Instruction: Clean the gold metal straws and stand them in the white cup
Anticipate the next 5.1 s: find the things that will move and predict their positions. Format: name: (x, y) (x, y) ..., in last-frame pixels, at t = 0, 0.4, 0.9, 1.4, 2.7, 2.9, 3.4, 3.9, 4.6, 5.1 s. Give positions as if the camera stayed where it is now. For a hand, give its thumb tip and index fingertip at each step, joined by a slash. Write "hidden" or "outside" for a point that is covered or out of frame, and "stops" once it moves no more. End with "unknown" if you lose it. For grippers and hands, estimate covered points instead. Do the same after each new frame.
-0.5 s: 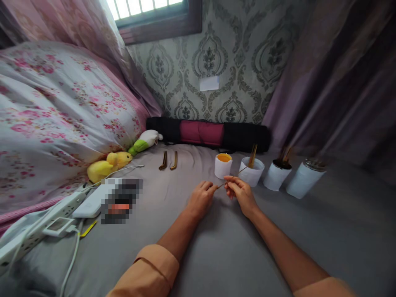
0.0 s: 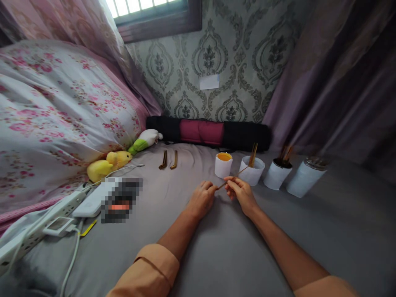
gold metal spoon straw: (230, 180) (234, 178) (238, 177) (238, 177) (239, 178) stops
left hand: (214, 192)/(220, 190) (215, 191)/(220, 188) (213, 187)/(217, 185) (220, 189)/(224, 191) (224, 197)/(227, 195) (224, 197)/(227, 195) (222, 196)/(225, 194) (220, 194)/(222, 191) stops
right hand: (229, 181)/(225, 180) (229, 180)/(225, 181) (232, 179)/(229, 179) (234, 179)/(231, 181) (241, 175)/(234, 178) (248, 171)/(239, 173) (259, 167)/(250, 168) (260, 166)/(253, 167) (258, 167)/(255, 168) (261, 166)/(257, 168)

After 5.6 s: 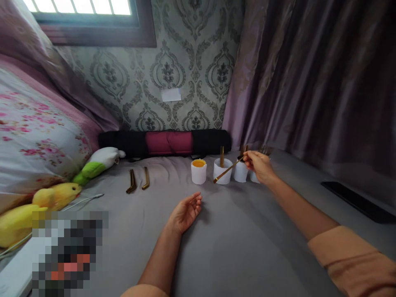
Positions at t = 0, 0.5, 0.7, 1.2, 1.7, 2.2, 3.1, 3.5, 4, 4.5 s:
gold metal spoon straw: (229, 168) (239, 153) (239, 151) (233, 155) (229, 158) (228, 158) stops
right hand: (247, 152)/(245, 155) (258, 136)/(255, 139) (255, 130)/(252, 135) (241, 136)/(238, 138) (232, 141)/(229, 145) (228, 147)/(226, 150) (225, 149)/(224, 152) (224, 150)/(224, 154) (225, 150)/(224, 153) (228, 149)/(226, 151)

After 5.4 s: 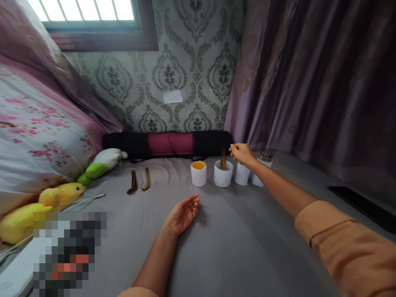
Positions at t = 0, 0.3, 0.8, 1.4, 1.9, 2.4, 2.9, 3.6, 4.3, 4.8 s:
left hand: (195, 199)/(197, 196) (194, 199)/(197, 196) (193, 198)/(194, 196) (189, 197)/(189, 194) (181, 191)/(180, 190) (172, 186)/(170, 186) (155, 183)/(156, 183) (150, 183)/(149, 183) stops
right hand: (231, 146)/(229, 151) (229, 149)/(227, 156) (217, 171)/(215, 179) (204, 184)/(201, 191) stops

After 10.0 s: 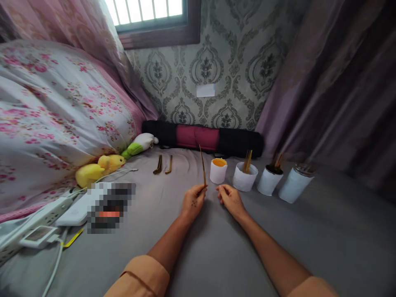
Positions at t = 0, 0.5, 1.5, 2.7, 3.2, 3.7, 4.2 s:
gold metal spoon straw: (204, 167) (214, 170) (226, 182) (230, 182) (230, 183) stops
left hand: (208, 190)/(210, 185) (209, 192)/(214, 189) (206, 197)/(214, 192) (214, 198)/(215, 192) (211, 191)/(217, 195) (214, 199)/(219, 196) (215, 199)/(219, 196)

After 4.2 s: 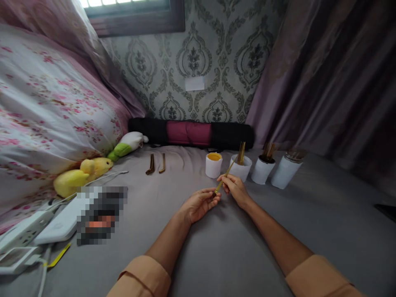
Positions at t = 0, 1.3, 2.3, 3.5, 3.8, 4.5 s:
gold metal spoon straw: (225, 177) (228, 176) (227, 177) (251, 156) (261, 146) (255, 148)
right hand: (223, 178)/(219, 181) (237, 162)/(232, 166) (242, 156)/(240, 160) (270, 133)/(267, 140) (281, 124)/(276, 132) (267, 126)/(264, 131)

